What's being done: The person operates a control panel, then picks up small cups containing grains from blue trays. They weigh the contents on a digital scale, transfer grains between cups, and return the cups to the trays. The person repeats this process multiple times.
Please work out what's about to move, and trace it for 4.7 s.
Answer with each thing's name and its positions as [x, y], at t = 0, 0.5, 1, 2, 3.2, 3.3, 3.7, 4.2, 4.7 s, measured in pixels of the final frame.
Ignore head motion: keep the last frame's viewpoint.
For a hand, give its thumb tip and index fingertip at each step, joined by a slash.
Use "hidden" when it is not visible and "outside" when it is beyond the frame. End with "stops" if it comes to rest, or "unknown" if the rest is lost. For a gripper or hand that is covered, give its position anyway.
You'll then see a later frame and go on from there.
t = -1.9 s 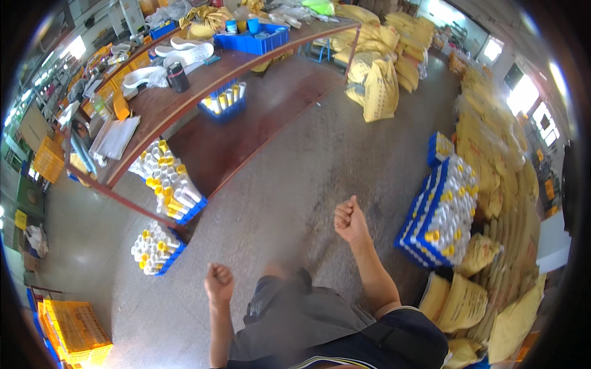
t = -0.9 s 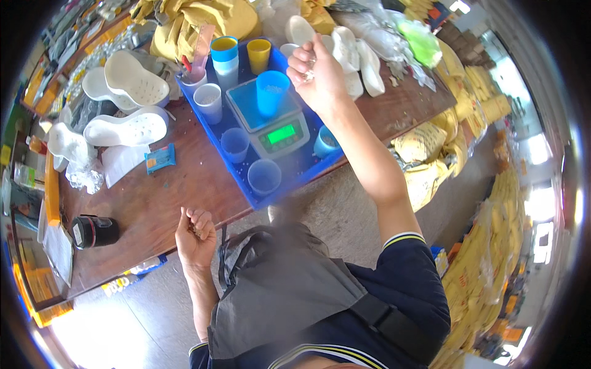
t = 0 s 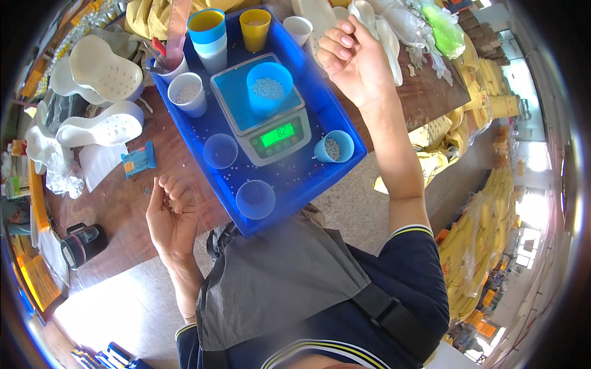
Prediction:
handful of beige grains: [172, 203] [201, 175] [207, 167] [232, 143] [234, 142] [231, 140] [224, 141] [230, 140] [225, 135]
left hand: [155, 179]/[158, 185] [181, 154]/[194, 148] [187, 144]/[202, 139] [215, 116]/[241, 106] [219, 112]/[238, 100] [217, 113]/[236, 101] [210, 117]/[232, 105] [217, 113]/[242, 102] [211, 110]/[233, 95]
right hand: [349, 17]/[350, 34] [307, 10]/[303, 28] [274, 24]/[266, 45] [244, 116]/[235, 110] [231, 129]/[231, 120] [228, 129]/[226, 120] [275, 78]/[271, 78] [249, 97]/[243, 89] [244, 92]/[238, 86]

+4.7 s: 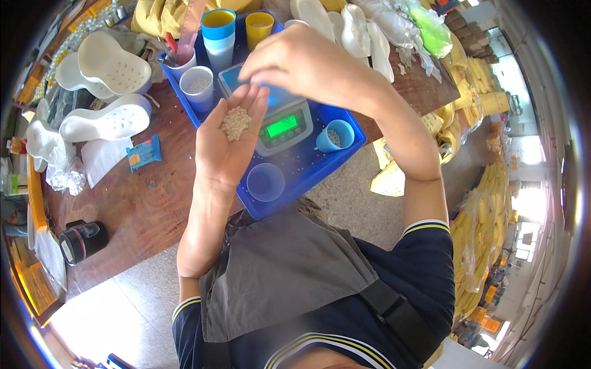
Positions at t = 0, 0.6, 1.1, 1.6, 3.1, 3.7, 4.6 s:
blue plastic cup: [276, 96] [276, 96] [276, 96] [276, 96] [283, 128] [265, 74] [265, 74]
translucent plastic cup: [265, 182] [265, 182] [265, 182] [265, 182] [265, 182] [265, 182] [146, 283]
handful of beige grains: [235, 123] [217, 135] [234, 141] [235, 135] [188, 217] [202, 287] hidden
left hand: [222, 99]/[244, 86] [200, 113]/[222, 99] [222, 108]/[241, 100] [221, 111]/[242, 102] [170, 202]/[175, 202] [182, 280]/[184, 280] [157, 310]/[162, 316]
right hand: [259, 78]/[252, 73] [278, 70]/[274, 71] [250, 125]/[248, 125] [268, 88]/[265, 81] [282, 164]/[255, 165] [312, 109]/[311, 97] [182, 278]/[180, 278]

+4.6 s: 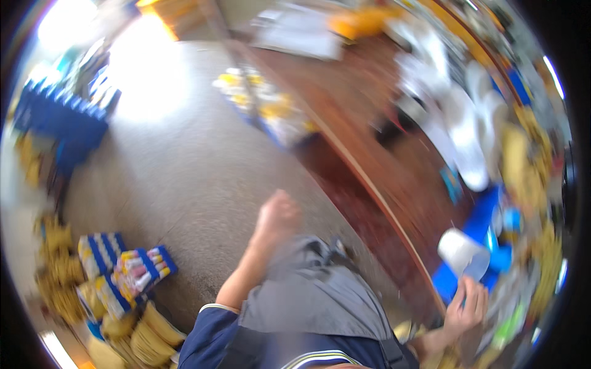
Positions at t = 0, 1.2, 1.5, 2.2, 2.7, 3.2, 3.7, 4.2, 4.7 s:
translucent plastic cup: [463, 254] [129, 56] [141, 35] [108, 44] [102, 64] [105, 75] [107, 78] stops
left hand: [280, 191]/[280, 200] [100, 120]/[99, 118] [100, 70]/[100, 68] [91, 74]/[91, 71] [86, 71]/[86, 68] [91, 67]/[90, 64] stops
right hand: [463, 278]/[464, 277] [133, 54]/[134, 52] [142, 34]/[143, 33] [109, 42]/[110, 41] [103, 63]/[104, 62] [106, 73]/[106, 74] [108, 75]/[109, 76] stops

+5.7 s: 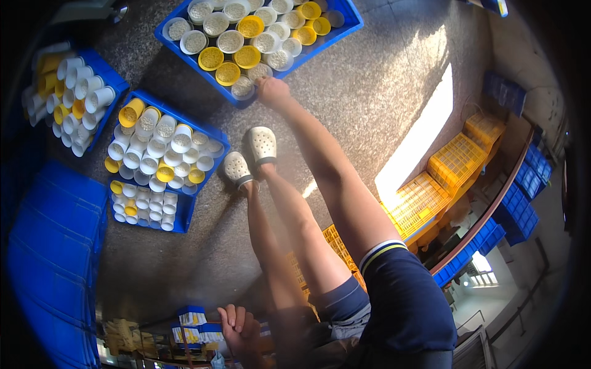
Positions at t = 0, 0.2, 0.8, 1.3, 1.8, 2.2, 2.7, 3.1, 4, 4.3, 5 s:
translucent plastic cup: [260, 74] [261, 73] [294, 109] [281, 108] hidden hidden hidden hidden [279, 109] [289, 111] [261, 71]
yellow plastic cup: hidden hidden [257, 70] [257, 70] [254, 70] [264, 71] [290, 118] [299, 121] [307, 104] stops
left hand: [216, 307]/[230, 322] [216, 305]/[229, 319] [211, 299]/[223, 314] [207, 289]/[217, 304] [207, 291]/[219, 304] [211, 294]/[223, 308] [211, 302]/[225, 319] [214, 302]/[227, 320] [207, 275]/[218, 288] [209, 280]/[221, 295] [212, 285]/[223, 299]
right hand: [259, 88]/[260, 87] [259, 83]/[261, 87] [292, 125]/[294, 125] [279, 115]/[280, 110] [251, 72]/[254, 77] [260, 86]/[263, 84] [286, 147]/[287, 135] [306, 145]/[304, 136] [285, 115]/[286, 117] [300, 120]/[299, 115] [268, 75]/[271, 78]

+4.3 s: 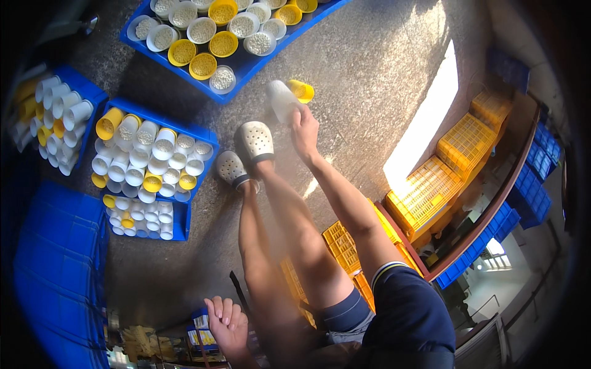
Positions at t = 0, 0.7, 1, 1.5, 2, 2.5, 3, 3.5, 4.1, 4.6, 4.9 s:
translucent plastic cup: [283, 101] [242, 62] stops
yellow plastic cup: [301, 91] [301, 91] [301, 91] [301, 91] [314, 166] [397, 227] [450, 174] [457, 248] [400, 261] [422, 228] [420, 215]
left hand: [204, 298]/[217, 315] [208, 303]/[220, 318] [205, 302]/[217, 317] [201, 294]/[212, 309] [196, 368]/outside outside [353, 365]/outside [432, 277]/[435, 289] [387, 277]/[403, 291] [408, 257]/[422, 276] [422, 243]/[433, 265]
right hand: [294, 109]/[293, 103] [252, 62]/[257, 66] [248, 61]/[251, 63] [293, 109]/[294, 101] [316, 191]/[312, 180] [386, 246]/[383, 239] [440, 200]/[436, 191] [466, 259]/[460, 260] [438, 283]/[426, 287] [463, 261]/[447, 267] [461, 145]/[446, 118]

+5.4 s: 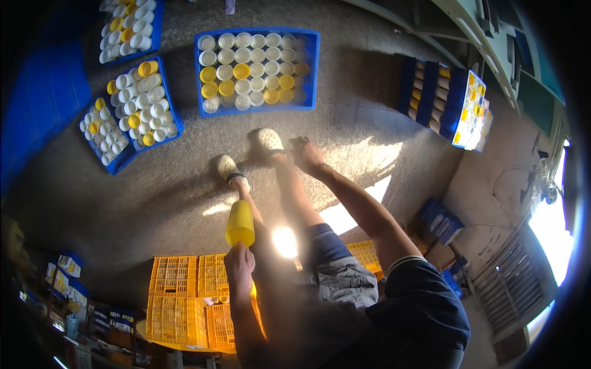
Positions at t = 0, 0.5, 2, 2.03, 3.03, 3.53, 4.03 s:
yellow plastic cup: [240, 224] [232, 222] [232, 215] [232, 216] [119, 318] [56, 304] [48, 293]
left hand: [238, 239]/[242, 258] [231, 236]/[236, 252] [230, 230]/[234, 246] [230, 230]/[234, 246] [128, 319]/[136, 327] [113, 317]/[115, 322] [80, 312]/[81, 314]
right hand: [292, 149]/[291, 140] [288, 99]/[287, 99] [282, 104]/[285, 106] [282, 105]/[285, 108] [130, 322]/[106, 313] [65, 307]/[52, 302] [52, 296]/[45, 290]

